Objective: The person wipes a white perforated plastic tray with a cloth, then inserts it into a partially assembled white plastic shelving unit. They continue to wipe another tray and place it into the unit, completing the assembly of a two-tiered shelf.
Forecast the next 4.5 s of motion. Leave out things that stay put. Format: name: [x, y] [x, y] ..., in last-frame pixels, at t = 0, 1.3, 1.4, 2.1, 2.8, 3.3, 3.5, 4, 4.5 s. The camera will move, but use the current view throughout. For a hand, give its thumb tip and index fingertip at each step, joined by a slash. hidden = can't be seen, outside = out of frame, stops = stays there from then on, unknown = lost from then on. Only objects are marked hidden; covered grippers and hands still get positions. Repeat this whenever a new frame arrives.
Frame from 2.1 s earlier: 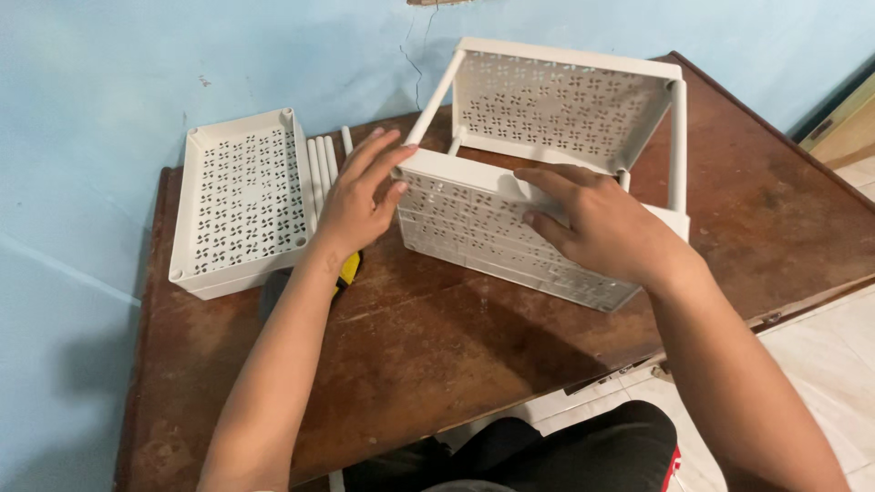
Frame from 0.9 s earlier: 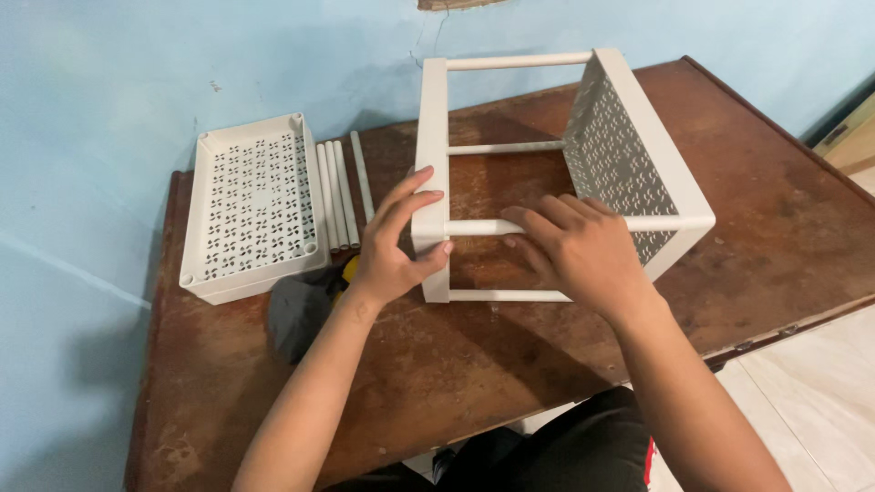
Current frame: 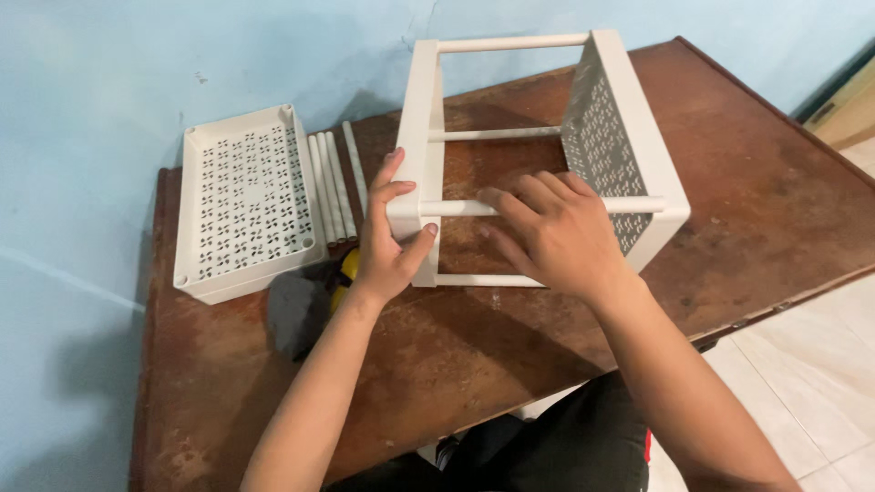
white two-tier plastic shelving unit: [520, 167] [526, 143] [523, 141] [510, 142] [501, 143] [501, 144] [502, 144] [498, 143] [517, 136]
left hand: [430, 222]/[412, 187] [588, 198]/[617, 186] [591, 198]/[616, 184] [563, 280]/[565, 259] [564, 274]/[558, 266] [560, 273]/[556, 264] [563, 275]/[558, 264] [551, 269]/[553, 254] [543, 197]/[509, 183]
right hand: [490, 226]/[493, 199] [618, 214]/[653, 180] [615, 214]/[650, 182] [588, 256]/[620, 219] [587, 256]/[611, 230] [586, 262]/[605, 240] [585, 262]/[602, 243] [587, 261]/[612, 227] [639, 176]/[607, 167]

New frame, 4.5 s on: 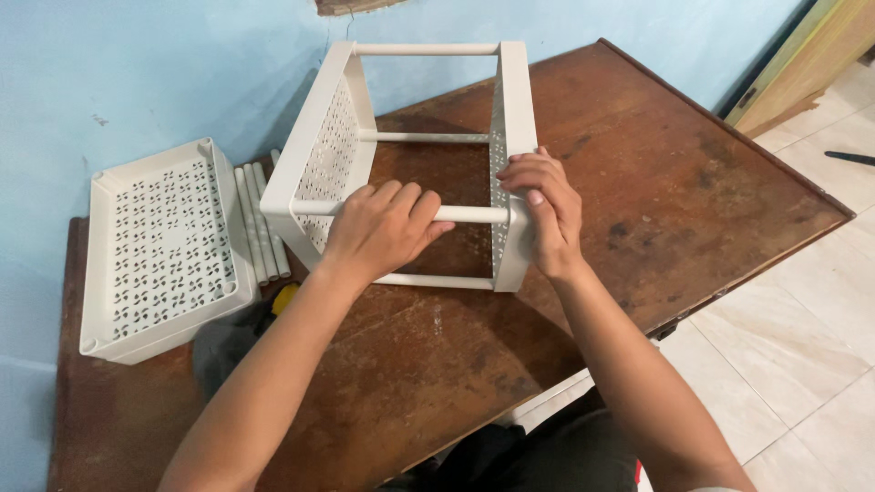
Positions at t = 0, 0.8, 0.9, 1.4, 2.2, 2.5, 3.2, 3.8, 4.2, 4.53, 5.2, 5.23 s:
left hand: [453, 223]/[418, 213] [469, 230]/[423, 233] [468, 231]/[422, 234] [462, 227]/[417, 219] [468, 233]/[421, 229] [439, 220]/[396, 208] [450, 226]/[406, 221] [292, 193]/[325, 209] [310, 187]/[335, 208] [285, 222]/[285, 184] [313, 242]/[325, 224] [313, 242]/[325, 223]
right hand: [533, 194]/[506, 187] [524, 199]/[500, 195] [520, 200]/[499, 196] [516, 191]/[495, 197] [516, 205]/[498, 199] [507, 194]/[495, 194] [505, 189]/[506, 196] [537, 174]/[523, 192] [536, 174]/[519, 190] [543, 192]/[530, 167] [555, 205]/[530, 200] [555, 206]/[530, 200]

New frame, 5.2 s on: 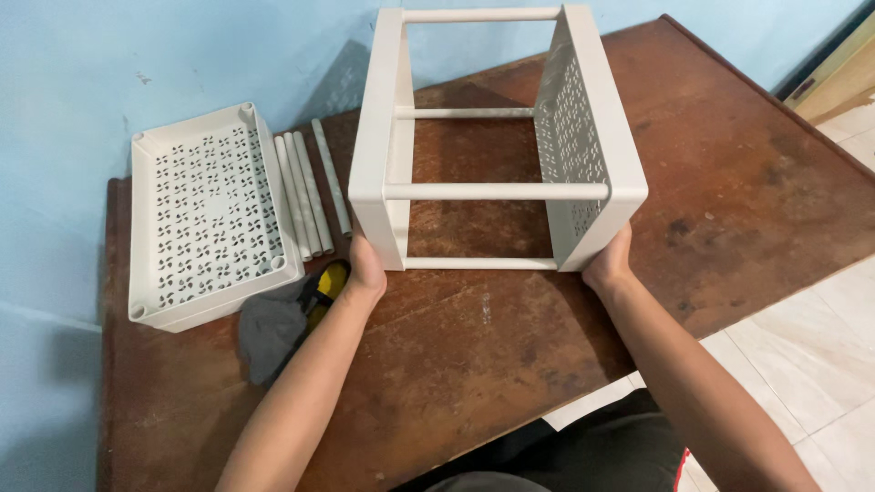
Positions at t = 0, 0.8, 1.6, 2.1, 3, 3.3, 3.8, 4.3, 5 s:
white two-tier plastic shelving unit: [487, 142] [469, 137] [471, 130] [461, 135] [468, 125] [469, 130] [484, 124] stops
left hand: [359, 215]/[368, 195] [492, 278]/[491, 252] [535, 271]/[493, 258] [536, 272]/[481, 278] [538, 273]/[492, 261] [537, 275]/[500, 258] [513, 254]/[491, 244] [524, 265]/[490, 242] [534, 262]/[497, 253]
right hand: [618, 197]/[587, 188] [578, 233]/[575, 201] [581, 201]/[548, 207] [585, 194]/[556, 201] [583, 205]/[550, 209] [581, 207]/[554, 207] [580, 207]/[564, 203] [597, 203]/[560, 207] [585, 208]/[563, 207]

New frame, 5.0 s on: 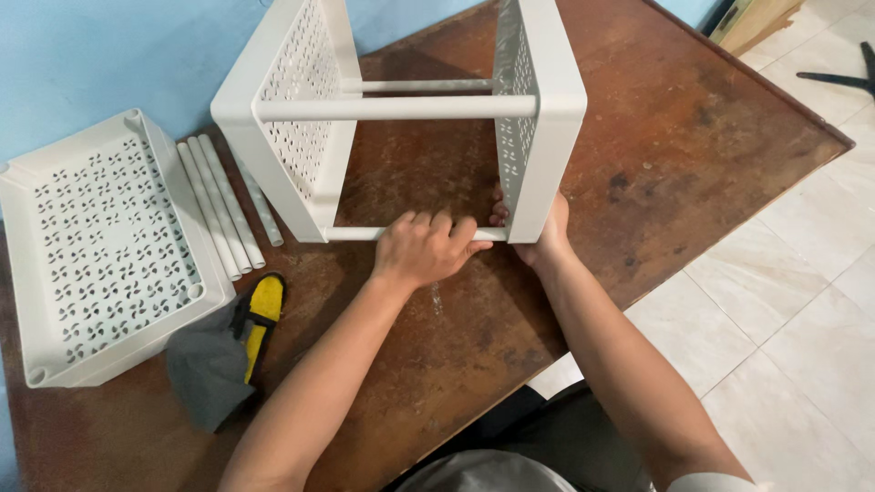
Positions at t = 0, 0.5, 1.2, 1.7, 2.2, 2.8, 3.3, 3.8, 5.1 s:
white two-tier plastic shelving unit: [410, 102] [401, 111] [404, 102] [383, 106] [397, 118] [402, 108] [393, 106] stops
left hand: [488, 241]/[449, 238] [491, 246]/[462, 239] [486, 248]/[439, 239] [476, 251]/[451, 227] [476, 254]/[466, 247] [465, 181]/[411, 177] [472, 198]/[403, 198] [422, 171]/[408, 149] [273, 174]/[259, 112]
right hand: [533, 175]/[511, 178] [537, 166]/[521, 167] [533, 170]/[520, 166] [527, 168]/[526, 158] [543, 163]/[536, 152] [561, 107]/[502, 139] [546, 125]/[509, 149] [535, 107]/[512, 132] [392, 187]/[426, 163]

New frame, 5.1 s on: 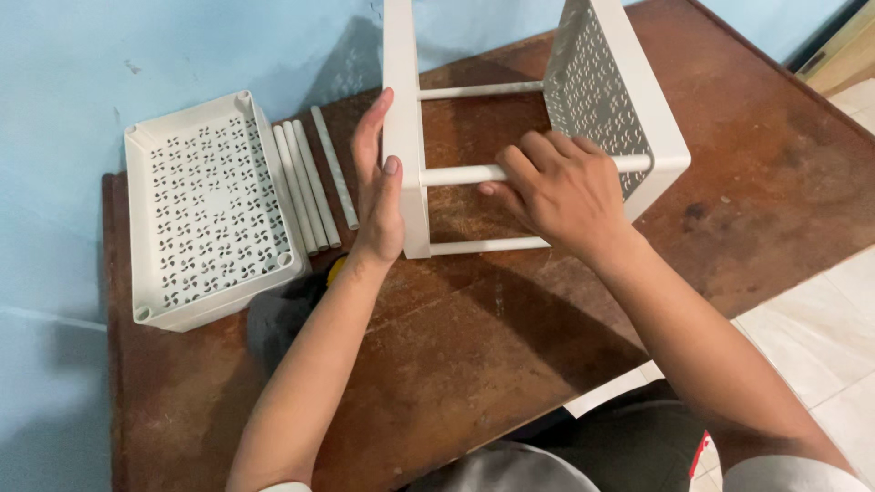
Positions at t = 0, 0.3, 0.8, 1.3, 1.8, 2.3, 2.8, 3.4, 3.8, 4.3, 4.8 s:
white two-tier plastic shelving unit: [509, 116] [518, 124] [519, 111] [519, 113] [523, 116] [517, 112] [521, 114] [564, 105] [619, 92] [676, 85] [693, 72]
left hand: [394, 164]/[386, 106] [416, 216]/[376, 160] [410, 217]/[392, 171] [404, 220]/[389, 167] [408, 210]/[390, 165] [399, 209]/[386, 171] [404, 210]/[391, 170] [442, 176]/[426, 131] [487, 163]/[417, 110] [559, 160]/[556, 121] [574, 118]/[574, 77]
right hand: [489, 190]/[522, 171] [479, 257]/[482, 234] [471, 245]/[479, 231] [450, 244]/[476, 231] [463, 249]/[470, 229] [672, 165]/[657, 148] [644, 179]/[622, 161] [670, 168]/[691, 140] [691, 167]/[707, 160] [706, 204]/[698, 204] [673, 205]/[667, 202]

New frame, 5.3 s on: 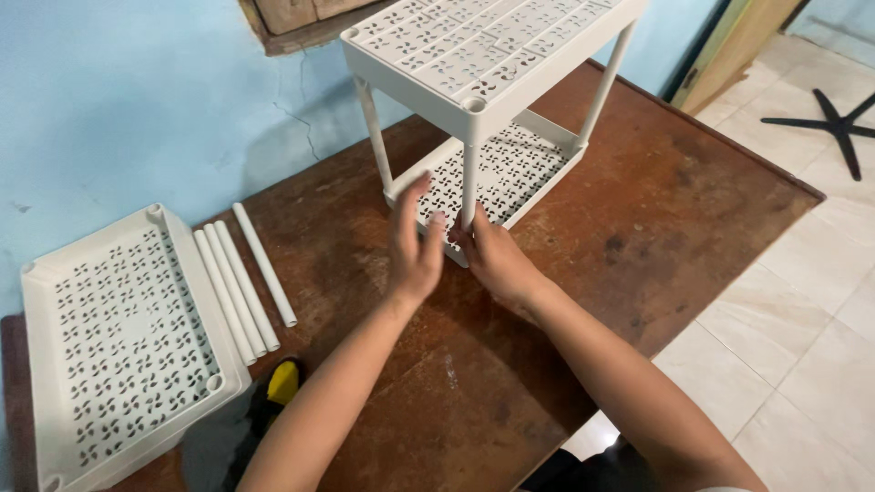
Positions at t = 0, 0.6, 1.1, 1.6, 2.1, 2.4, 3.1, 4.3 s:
white two-tier plastic shelving unit: [489, 102] [463, 86] [392, 98] [364, 91] [351, 91] [355, 88] [337, 93] [337, 93]
white perforated plastic tray: [126, 342] [126, 342] [126, 342] [126, 342] [126, 342] [126, 342] [126, 342] [111, 307]
left hand: [442, 212]/[427, 177] [425, 199]/[418, 187] [318, 202]/[308, 188] [302, 202]/[283, 178] [292, 207]/[275, 183] [294, 203]/[278, 187] [245, 386]/[231, 379] [171, 478]/[192, 438]
right hand: [459, 235]/[460, 215] [441, 248]/[430, 226] [405, 224]/[388, 215] [382, 215]/[375, 207] [375, 215]/[365, 206] [375, 211]/[363, 203] [289, 308]/[277, 291] [180, 397]/[167, 382]

